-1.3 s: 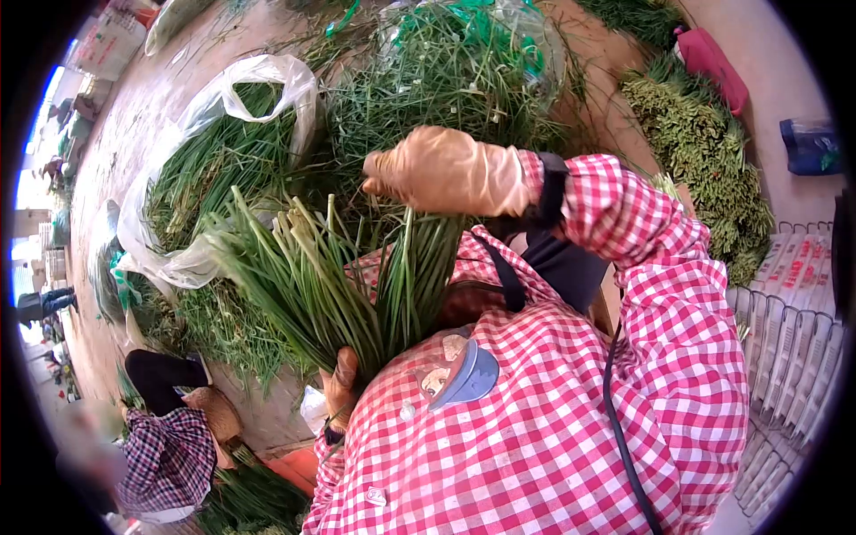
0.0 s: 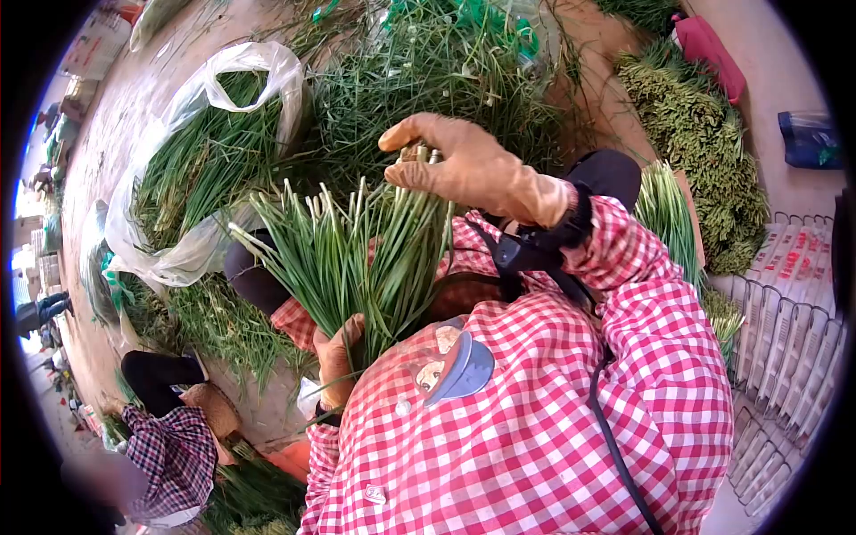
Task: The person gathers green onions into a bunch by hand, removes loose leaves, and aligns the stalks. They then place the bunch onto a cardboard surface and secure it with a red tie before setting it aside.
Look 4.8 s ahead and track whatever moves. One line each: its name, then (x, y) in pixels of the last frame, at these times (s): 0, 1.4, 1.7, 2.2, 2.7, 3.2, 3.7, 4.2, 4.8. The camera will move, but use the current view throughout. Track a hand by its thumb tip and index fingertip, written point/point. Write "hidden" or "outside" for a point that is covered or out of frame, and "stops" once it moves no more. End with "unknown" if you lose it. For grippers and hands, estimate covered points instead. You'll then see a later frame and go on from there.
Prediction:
bunch of green onions: (354, 267) (346, 271) (350, 263) (366, 249) (363, 257) (350, 254) (352, 258) (393, 250) (391, 247)
left hand: (350, 317)/(342, 303) (351, 346)/(344, 328) (346, 351)/(338, 335) (364, 332)/(368, 303) (336, 302)/(332, 281) (341, 322)/(322, 300) (338, 319)/(318, 298) (404, 341)/(395, 307) (387, 331)/(386, 305)
right hand: (393, 171)/(395, 141) (402, 216)/(383, 201) (445, 84)/(432, 68) (376, 176)/(362, 123) (461, 177)/(439, 144) (442, 253)/(474, 204) (435, 149)/(442, 108) (427, 174)/(430, 159) (488, 120)/(487, 124)

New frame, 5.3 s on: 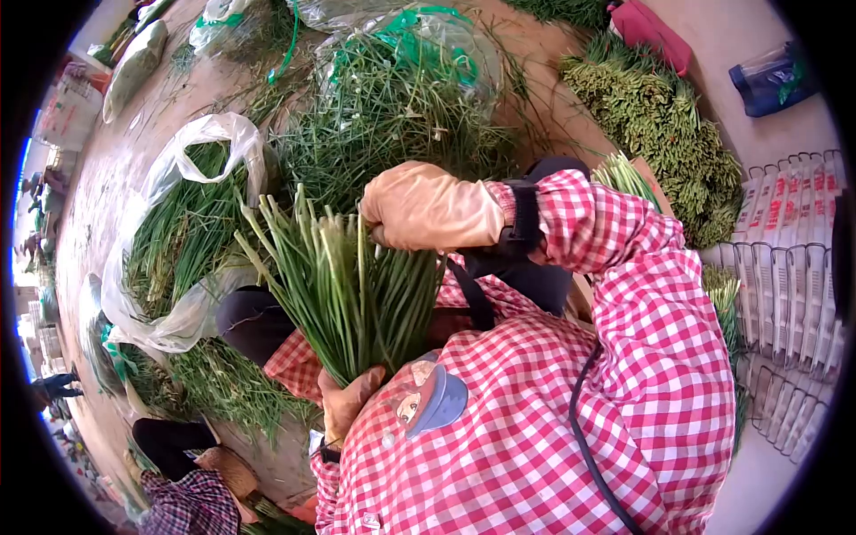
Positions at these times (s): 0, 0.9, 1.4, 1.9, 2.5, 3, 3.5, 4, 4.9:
left hand: (371, 370)/(363, 345) (353, 362)/(351, 343) (344, 370)/(341, 348) (349, 362)/(343, 344) (349, 372)/(345, 351) (352, 371)/(342, 345) (348, 373)/(341, 349) (349, 371)/(341, 350) (331, 377)/(329, 364)
right hand: (383, 226)/(384, 213) (416, 213)/(396, 198) (408, 223)/(397, 198) (405, 241)/(382, 177) (396, 109)/(411, 102) (372, 190)/(382, 173) (381, 267)/(406, 249) (392, 255)/(398, 241) (400, 193)/(408, 211)

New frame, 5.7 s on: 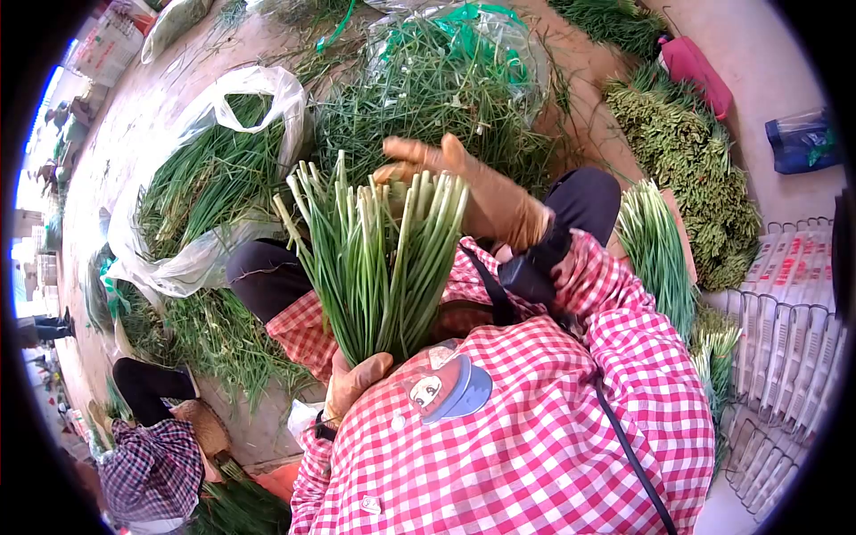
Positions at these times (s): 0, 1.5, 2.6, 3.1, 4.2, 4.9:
bunch of green onions: (374, 267) (401, 257) (375, 214) (371, 260) (371, 264) (369, 269)
left hand: (381, 359)/(385, 332) (386, 343)/(377, 306) (394, 308)/(343, 252) (326, 336)/(343, 299) (372, 354)/(367, 357) (383, 361)/(381, 325)
right hand: (443, 145)/(390, 156) (373, 70)/(389, 70) (389, 271)/(368, 248) (412, 285)/(412, 282) (508, 27)/outside (458, 187)/(432, 116)

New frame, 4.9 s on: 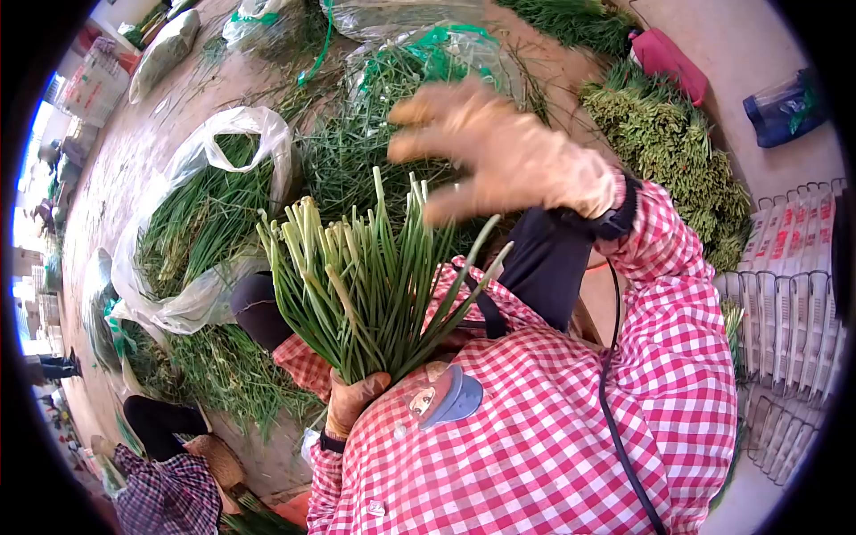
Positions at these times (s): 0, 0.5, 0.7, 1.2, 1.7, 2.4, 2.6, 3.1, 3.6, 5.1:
bunch of green onions: (364, 294) (366, 300) (362, 296) (360, 290) (373, 294) (393, 291) (391, 286) (388, 288) (372, 300) (322, 279)
left hand: (384, 379)/(380, 345) (393, 378)/(387, 351) (380, 374)/(380, 348) (387, 360)/(378, 341) (386, 371)/(384, 342) (398, 372)/(387, 344) (394, 373)/(388, 346) (394, 376)/(385, 348) (360, 364)/(369, 344) (342, 353)/(334, 328)
right hand: (434, 211)/(404, 147) (421, 277)/(412, 255) (411, 179)/(423, 184) (389, 175)/(382, 164) (394, 236)/(394, 228) (350, 202)/(354, 185) (376, 106)/(375, 82) (369, 88)/(385, 72) (445, 79)/(430, 61) (400, 301)/(407, 298)

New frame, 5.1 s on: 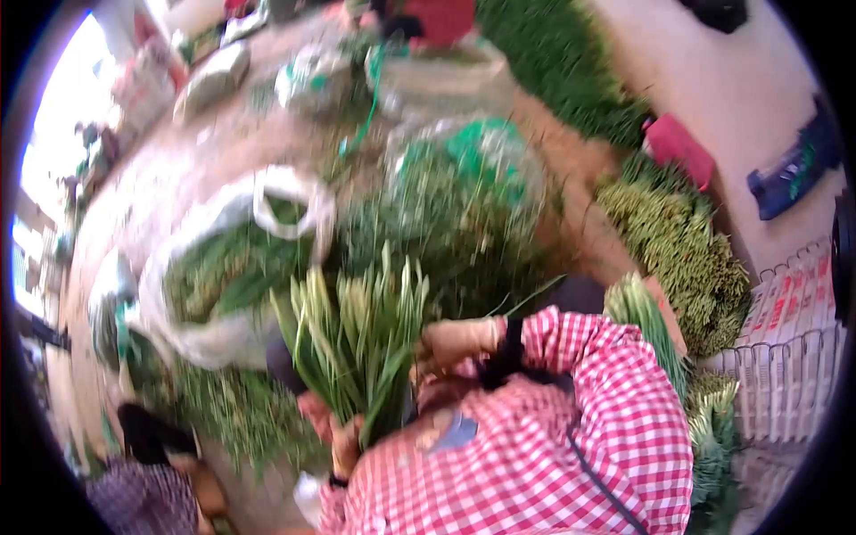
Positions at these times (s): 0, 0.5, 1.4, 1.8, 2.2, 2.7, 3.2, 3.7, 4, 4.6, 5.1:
bunch of green onions: (358, 348) (364, 355) (352, 362) (352, 357) (355, 362) (353, 367) (356, 368) (350, 368) (343, 363) (344, 362) (341, 369)
single green onion: hidden hidden (407, 297) (449, 269) (482, 180) (439, 236) (403, 284) (364, 279) (418, 174) (416, 232) (461, 183)
left hand: (368, 411)/(361, 390) (387, 431)/(383, 403) (358, 420)/(362, 401) (363, 419)/(359, 395) (336, 420)/(347, 401) (339, 419)/(347, 408) (343, 433)/(343, 426) (337, 420)/(339, 409) (325, 413)/(337, 399) (330, 419)/(336, 403) (335, 425)/(338, 410)
right hand: (424, 375)/(429, 373) (409, 394)/(406, 381) (438, 238)/(430, 251) (410, 272)/(405, 260) (445, 176)/(443, 150) (358, 279)/(357, 276) (367, 302)/(381, 304) (343, 294)/(342, 288) (422, 166)/(399, 138) (387, 239)/(361, 212) (455, 168)/(415, 131)

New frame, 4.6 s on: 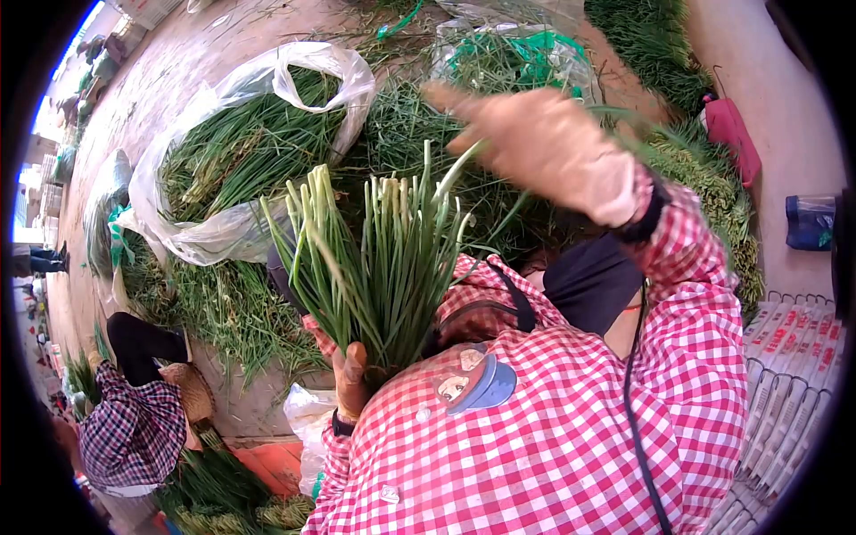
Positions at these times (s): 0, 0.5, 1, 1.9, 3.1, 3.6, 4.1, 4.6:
bunch of green onions: (372, 274) (365, 281) (371, 283) (393, 273) (377, 247) (366, 249) (446, 172) (599, 142)
single green onion: (515, 127) (568, 86) (507, 203) (546, 58) hidden hidden hidden hidden
left hand: (348, 346)/(354, 323) (352, 353)/(354, 330) (367, 363)/(364, 348) (385, 354)/(389, 333) (430, 343)/(438, 291) (397, 348)/(417, 273) (482, 234)/(441, 175) (398, 183)/(412, 181)
right hand: (474, 126)/(442, 85) (561, 66)/(527, 9) (496, 203)/(492, 191) (521, 48)/(512, 33) (375, 185)/(359, 191) (515, 19)/(493, 26) (433, 216)/(421, 185) (592, 182)/(572, 164)

